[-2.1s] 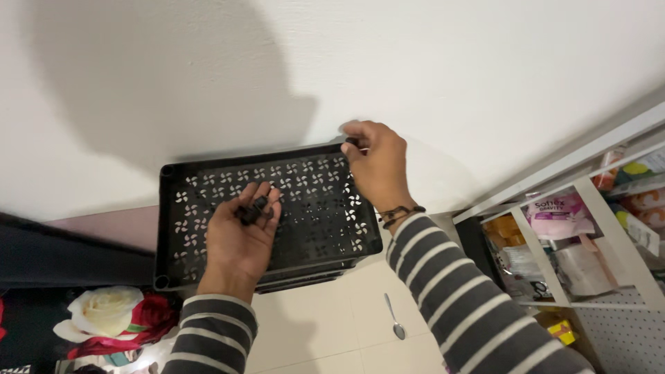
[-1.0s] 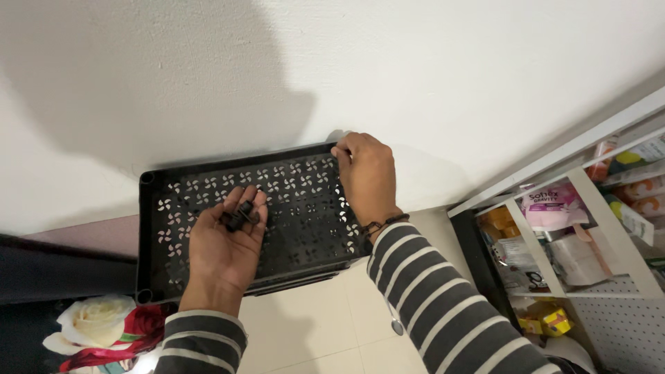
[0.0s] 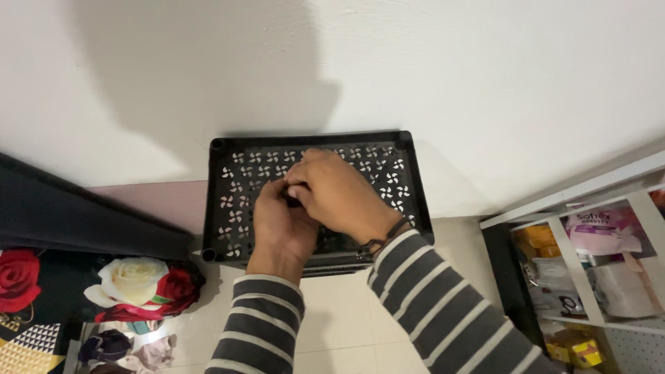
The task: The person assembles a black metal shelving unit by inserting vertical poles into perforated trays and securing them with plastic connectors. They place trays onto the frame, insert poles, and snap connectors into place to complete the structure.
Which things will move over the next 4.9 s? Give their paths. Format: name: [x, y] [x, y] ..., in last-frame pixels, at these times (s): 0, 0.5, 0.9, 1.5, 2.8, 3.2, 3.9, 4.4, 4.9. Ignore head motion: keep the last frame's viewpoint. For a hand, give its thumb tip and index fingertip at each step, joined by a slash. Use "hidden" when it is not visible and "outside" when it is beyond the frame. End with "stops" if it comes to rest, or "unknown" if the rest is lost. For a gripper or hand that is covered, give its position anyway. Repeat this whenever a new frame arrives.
handful of black plastic connectors: [291, 198] [298, 196] hidden hidden hidden hidden [280, 216] [190, 253] [199, 252]
black plastic corner cap: hidden hidden hidden [304, 181] [294, 178] [284, 176] [286, 142] [211, 249] hidden
left hand: [282, 181]/[298, 172] [282, 184]/[301, 167] [282, 184]/[303, 168] [268, 186]/[304, 169] [279, 177]/[299, 170] [276, 179]/[300, 165] [253, 186]/[274, 198] [163, 234]/[183, 236] [174, 237]/[192, 237]
right hand: [294, 192]/[289, 182] [295, 207]/[294, 192] [289, 202]/[295, 198] [280, 189]/[286, 186] [292, 180]/[292, 174] [284, 179]/[284, 173] [276, 151]/[275, 143] [213, 250]/[201, 238] [205, 271]/[198, 260]

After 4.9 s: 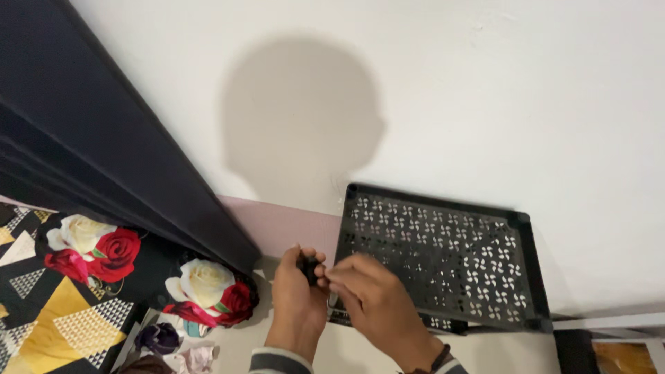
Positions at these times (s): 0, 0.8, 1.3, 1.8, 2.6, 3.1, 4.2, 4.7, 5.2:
black plastic corner cap: hidden hidden hidden [302, 245] [362, 184] [365, 183] [370, 183] [368, 188] [370, 191]
left hand: [293, 248]/[308, 253] [289, 258]/[309, 245] [290, 254]/[315, 240] [289, 237]/[324, 228] [363, 214]/[347, 220] [363, 218]/[350, 213] [362, 220]/[350, 216] [362, 221]/[350, 217] [357, 222]/[349, 217]
right hand: [331, 287]/[328, 275] [335, 293]/[332, 279] [327, 290]/[328, 281] [304, 256]/[306, 249] [351, 185]/[352, 175] [351, 181]/[358, 179] [355, 181]/[363, 183] [358, 185]/[366, 189] [358, 189]/[364, 189]

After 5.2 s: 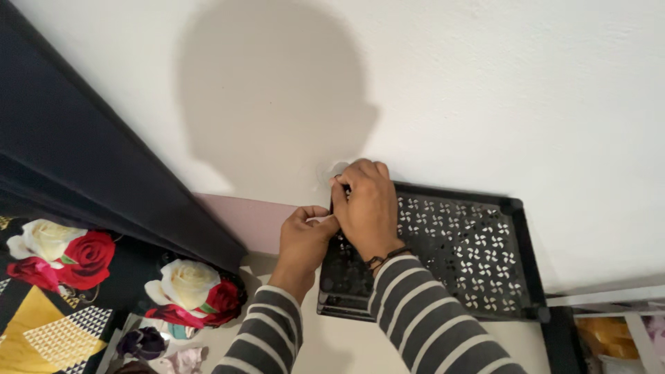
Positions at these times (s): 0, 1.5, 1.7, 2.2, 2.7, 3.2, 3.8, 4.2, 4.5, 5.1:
black plastic corner cap: [344, 187] [333, 177] stops
black plastic hook: hidden [405, 298] [404, 306] [404, 301] [404, 282] [392, 275] [386, 277] [386, 277] [385, 276] [386, 281]
black plastic hook: hidden [428, 278] [432, 286] [437, 287] [437, 281] [448, 287] [444, 291] stops
left hand: [336, 219]/[328, 213] [372, 248]/[419, 262] [379, 259]/[422, 269] [405, 314]/[415, 270] [405, 295]/[405, 267] [398, 279]/[400, 274] [397, 284]/[397, 270] [397, 285]/[399, 271] [397, 282]/[399, 266] [404, 287]/[396, 282]
right hand: [335, 184]/[342, 185] [418, 288]/[407, 262] [422, 295]/[415, 270] [428, 289]/[423, 275] [435, 289]/[430, 274] [443, 293]/[440, 278] [442, 294]/[439, 283] [440, 295]/[436, 285] stops

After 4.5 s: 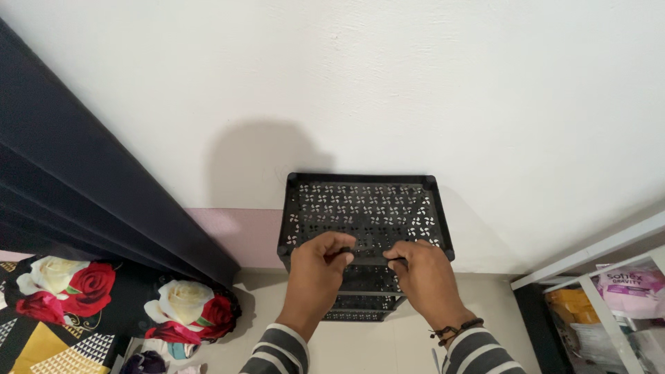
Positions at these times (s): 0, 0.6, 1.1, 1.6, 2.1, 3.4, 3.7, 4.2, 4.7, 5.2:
black tiered shelving rack: [362, 236] [362, 236] [362, 236] [362, 236] [362, 236] [362, 236] [368, 243] [370, 260] [370, 295] [367, 317]
left hand: [352, 255]/[353, 242] [359, 259]/[352, 256] [362, 266]/[355, 263] [350, 268]/[344, 262] [351, 261]/[346, 256] [303, 238]/[292, 224] [288, 243]/[286, 225] [283, 253]/[282, 234] [287, 286]/[286, 262] [281, 291]/[278, 271]
right hand: [392, 262]/[388, 254] [391, 263]/[387, 256] [392, 264]/[388, 256] [394, 263]/[389, 254] [391, 263]/[388, 254] [430, 253]/[436, 233] [446, 246]/[445, 236] [448, 260]/[441, 250] [454, 292]/[448, 280] [449, 308]/[455, 286]

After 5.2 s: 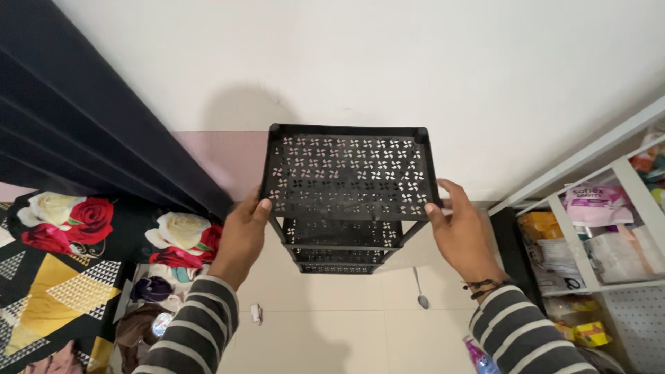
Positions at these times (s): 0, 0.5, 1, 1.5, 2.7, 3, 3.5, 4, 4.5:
black tiered shelving rack: [349, 192] [347, 199] [358, 197] [361, 203] [351, 180] [348, 180] [345, 180] [345, 203] [347, 219]
left hand: [267, 200]/[265, 185] [265, 188]/[253, 180] [334, 230]/[293, 201] [316, 219]/[309, 215] [286, 206]/[275, 188] [269, 176]/[266, 168] [270, 173]/[268, 153] [264, 162]/[269, 134] [256, 137]/[278, 139]
right hand: [429, 207]/[436, 189] [406, 237]/[423, 249] [380, 249]/[394, 253] [408, 250]/[418, 254] [394, 212]/[393, 183] [397, 210]/[395, 184] [420, 187]/[418, 173] [430, 176]/[429, 165] [446, 158]/[442, 149]

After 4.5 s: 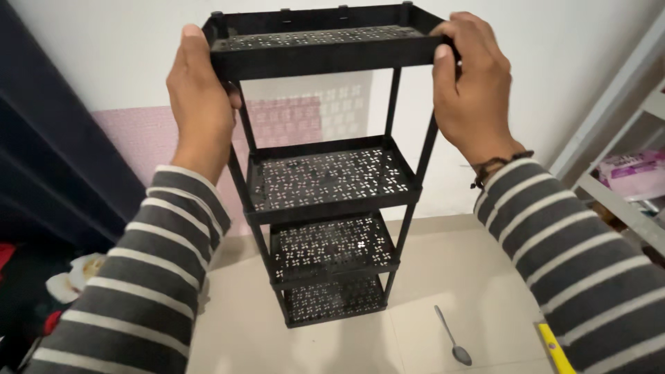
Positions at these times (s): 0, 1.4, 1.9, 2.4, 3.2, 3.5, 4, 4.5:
black tiered shelving rack: [330, 177] [332, 197] [348, 211] [356, 204] [325, 210] [325, 212] [337, 207] [335, 195]
left hand: [191, 31]/[227, 58] [254, 168]/[220, 148] [308, 211]/[293, 188] [351, 236]/[345, 225] [287, 218]/[231, 200] [366, 264]/[328, 226] [360, 254]/[344, 242] [293, 230]/[280, 214]
right hand: [447, 49]/[439, 40] [430, 182]/[425, 168] [374, 219]/[373, 214] [429, 210]/[446, 177] [386, 250]/[375, 230] [395, 254]/[374, 233] [381, 257]/[369, 236] [429, 209]/[447, 182]

